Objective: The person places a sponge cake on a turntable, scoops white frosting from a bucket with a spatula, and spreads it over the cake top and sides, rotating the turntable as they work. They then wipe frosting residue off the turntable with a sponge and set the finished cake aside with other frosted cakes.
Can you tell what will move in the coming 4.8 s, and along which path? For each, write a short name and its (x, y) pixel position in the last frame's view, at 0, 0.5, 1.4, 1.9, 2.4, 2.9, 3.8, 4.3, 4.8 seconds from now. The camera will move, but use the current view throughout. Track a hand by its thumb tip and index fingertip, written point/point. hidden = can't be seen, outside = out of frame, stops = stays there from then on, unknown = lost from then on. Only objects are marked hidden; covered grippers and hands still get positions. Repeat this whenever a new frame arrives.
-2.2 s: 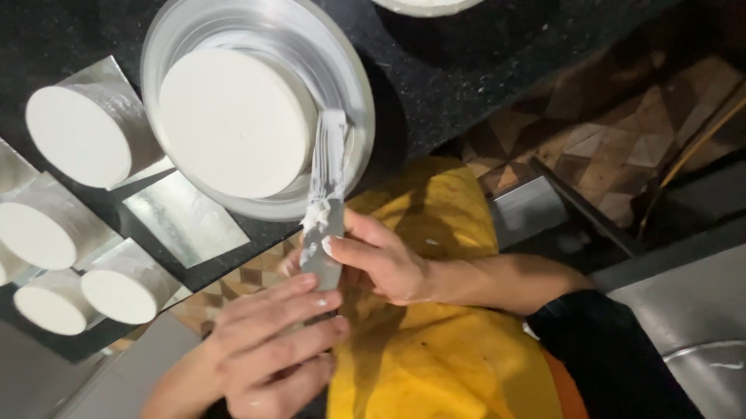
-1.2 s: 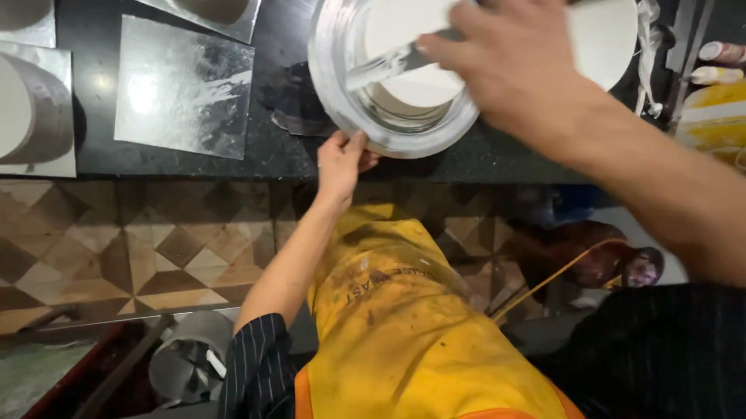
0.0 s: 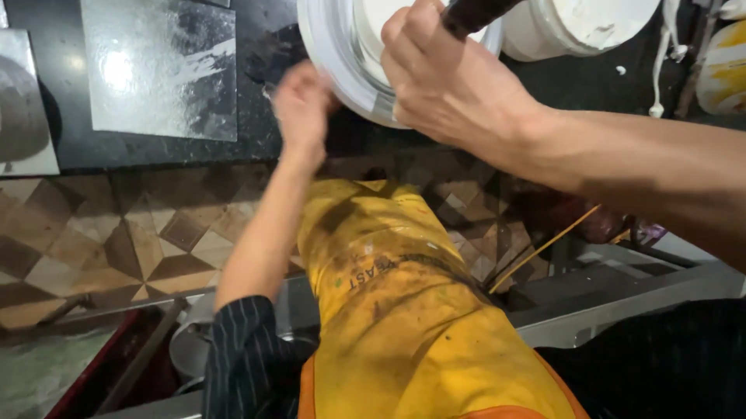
metal icing spatula: (462, 19) (465, 20) (520, 160) (457, 144) (517, 142) (561, 107) (459, 114) (462, 124) (455, 146)
round metal turntable: (379, 41) (373, 37) (379, 28) (407, 29) (396, 31) (407, 13) (418, 39) stops
white frosted round cake: (379, 21) (379, 21) (379, 21) (379, 21) (379, 21) (379, 21) (444, 24) (451, 38) (415, 73)
square silver cake board: (161, 70) (161, 70) (161, 70) (161, 70) (161, 70) (161, 70) (161, 70) (195, 107) (187, 171)
left hand: (329, 81)/(330, 75) (303, 72)/(309, 68) outside/(277, 7) (325, 123)/(339, 131) (286, 89)/(301, 111) (317, 114)/(327, 126) (223, 182)/(200, 185) (200, 153)/(190, 171) (177, 227)/(178, 215)
right hand: (424, 85)/(439, 47) (431, 80)/(442, 41) (518, 179)/(525, 154) (468, 165)/(462, 153) (517, 161)/(516, 146) (530, 156)/(559, 125) (465, 130)/(468, 144) (465, 133)/(467, 146) (460, 150)/(463, 160)

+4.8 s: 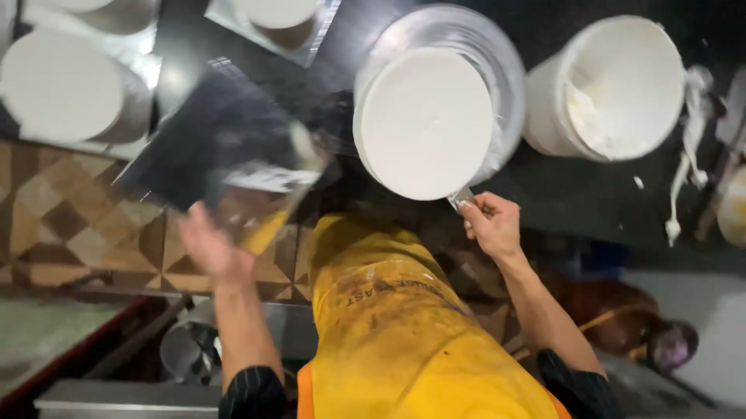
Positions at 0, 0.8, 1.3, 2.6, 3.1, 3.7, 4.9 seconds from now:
metal icing spatula: (459, 200) (328, 207) (276, 183) (451, 195) (502, 138) (488, 138) outside
round metal turntable: (455, 81) (455, 81) (455, 81) (455, 81) (400, 77) (399, 84) (399, 84)
white frosted round cake: (424, 123) (256, 153) (224, 141) (176, 115) stops
square silver cake board: (221, 157) (259, 176) (243, 151) (212, 72) (187, 126) stops
dark wiping cloth: (335, 122) (335, 122) (335, 122) (335, 122) (335, 122) (335, 122) (401, 204)
left hand: (200, 207)/(205, 199) (225, 181)/(254, 163) (205, 176)/(226, 159) (160, 127)/(191, 125) (320, 60)/(328, 68) (407, 240)/(417, 236) (380, 205)/(389, 179)
right hand: (463, 205)/(466, 214) (372, 210)/(380, 216) (319, 186)/(334, 194) (465, 232)/(461, 235) (505, 174)/(516, 150) (482, 183)/(491, 156) outside

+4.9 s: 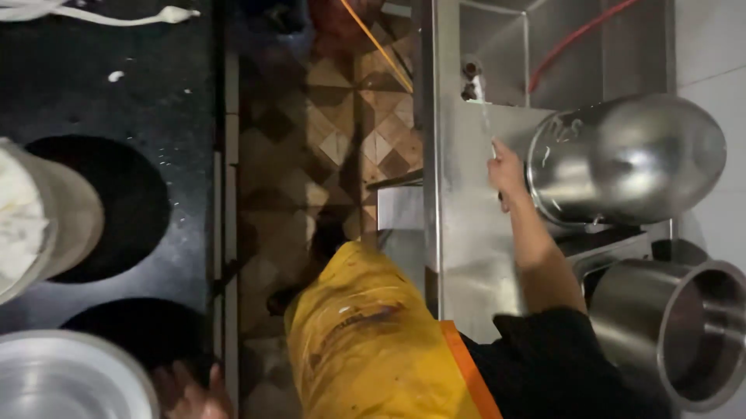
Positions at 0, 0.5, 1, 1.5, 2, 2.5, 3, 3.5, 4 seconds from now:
metal icing spatula: (490, 134) (407, 147) (320, 178) (261, 203) (193, 208) (116, 293) (154, 328) stops
round metal turntable: (64, 384) (64, 384) (64, 384) (64, 384) (64, 384) (64, 384) (64, 384) (134, 358) (126, 350)
white frosting bucket: (41, 219) (41, 219) (41, 219) outside outside stops
dark wiping cloth: (196, 372) (272, 196) (139, 265) (115, 272) (185, 348) outside outside outside outside
left hand: (209, 368)/(173, 367) (261, 192)/(259, 187) (153, 258)/(108, 266) (157, 246)/(101, 251) (229, 308)/(193, 314) (242, 376)/(207, 394) outside outside outside
right hand: (489, 162)/(487, 141) (432, 193)/(424, 181) (368, 200)/(372, 207) (317, 191)/(320, 195) (281, 180)/(253, 170) (200, 221)/(154, 215) (230, 403)/(212, 397) outside outside

